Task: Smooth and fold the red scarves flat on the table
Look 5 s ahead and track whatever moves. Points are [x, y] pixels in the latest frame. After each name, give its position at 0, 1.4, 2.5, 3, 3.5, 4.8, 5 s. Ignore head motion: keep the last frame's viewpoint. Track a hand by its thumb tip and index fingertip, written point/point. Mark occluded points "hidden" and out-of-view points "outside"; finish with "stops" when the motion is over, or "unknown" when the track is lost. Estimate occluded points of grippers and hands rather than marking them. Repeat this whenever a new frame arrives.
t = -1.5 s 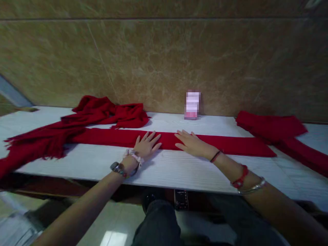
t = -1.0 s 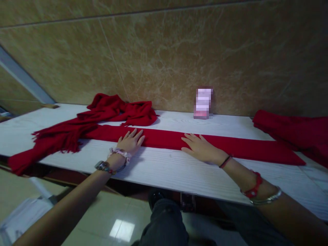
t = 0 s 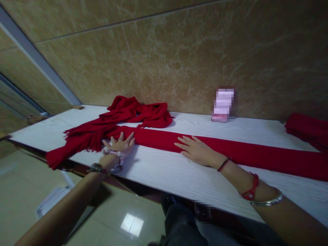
red fringed scarf: [174, 142] [181, 144] [188, 144] [180, 142] [180, 141] [184, 142] [184, 142]
left hand: [134, 139]/[131, 133] [157, 151]/[172, 146] [191, 145]/[190, 136] [197, 149]/[196, 137] unknown
right hand: [180, 153]/[174, 144] [204, 155]/[192, 150] [212, 153]/[205, 141] [255, 157]/[245, 145] [240, 152]/[232, 140] [252, 161]/[241, 158] [255, 158]/[240, 155]

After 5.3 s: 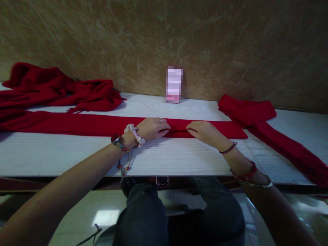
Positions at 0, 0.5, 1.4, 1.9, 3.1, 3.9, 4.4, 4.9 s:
red fringed scarf: [129, 126] [128, 126] [128, 127] [128, 126] [134, 127] [125, 128] [128, 128] [123, 131]
left hand: [168, 130]/[170, 130] [168, 132]/[169, 135] [172, 135]/[175, 123] [170, 135]/[171, 120] [96, 125]/[99, 116] [62, 124]/[69, 119] outside [7, 121]/[17, 108]
right hand: [188, 129]/[184, 131] [188, 133]/[186, 135] [183, 136]/[180, 124] [225, 132]/[223, 124] [171, 131]/[169, 122] [83, 136]/[85, 124] [81, 139]/[77, 131] [84, 142]/[77, 137]

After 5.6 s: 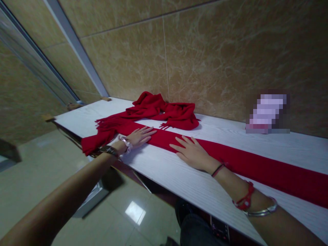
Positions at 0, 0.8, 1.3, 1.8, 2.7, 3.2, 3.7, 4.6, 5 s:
left hand: [147, 137]/[153, 131] [138, 139]/[142, 136] [133, 135]/[140, 134] [132, 139]/[138, 136] [145, 142]/[150, 135] [145, 133]/[147, 127] [161, 138]/[164, 131] [183, 133]/[181, 126] [275, 176]/[276, 163]
right hand: [176, 153]/[170, 145] [173, 149]/[171, 149] [176, 148]/[173, 150] [174, 147]/[173, 149] [171, 154]/[164, 147] [171, 154]/[164, 146] [178, 158]/[174, 145] outside outside

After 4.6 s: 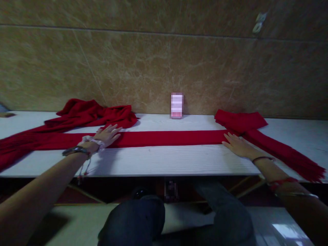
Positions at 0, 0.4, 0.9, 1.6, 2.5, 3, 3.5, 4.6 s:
red fringed scarf: [141, 139] [141, 139] [141, 139] [142, 139] [154, 130] stops
left hand: [121, 134]/[121, 129] [180, 143]/[183, 135] [159, 142]/[162, 136] [177, 150]/[182, 143] [190, 132]/[191, 127] [177, 131]/[179, 128] [176, 130]/[176, 130] [166, 124]/[169, 122]
right hand: [223, 143]/[224, 135] [209, 136]/[207, 130] [199, 140]/[195, 133] [211, 136]/[211, 134] [201, 121]/[203, 121] [191, 127]/[186, 125] [190, 128]/[189, 129] [193, 126]/[191, 124]

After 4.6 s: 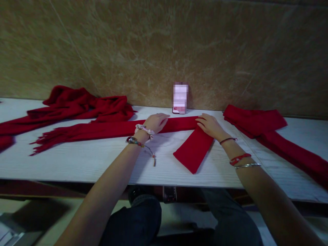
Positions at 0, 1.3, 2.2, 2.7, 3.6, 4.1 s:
red fringed scarf: [151, 126] [151, 128] [152, 126] [152, 127] [142, 129] [129, 129]
left hand: [166, 120]/[169, 118] [162, 132]/[165, 128] [160, 137]/[165, 130] [156, 129]/[159, 124] [95, 134]/[100, 128] unknown
right hand: [198, 124]/[195, 121] [175, 129]/[172, 129] [170, 132]/[167, 125] unknown

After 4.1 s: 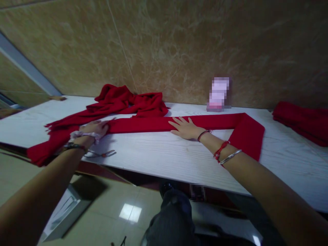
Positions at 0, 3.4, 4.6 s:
red fringed scarf: [167, 124] [216, 139] [224, 138]
right hand: [171, 131]/[168, 123] [238, 135]/[235, 137] [244, 133]/[242, 135]

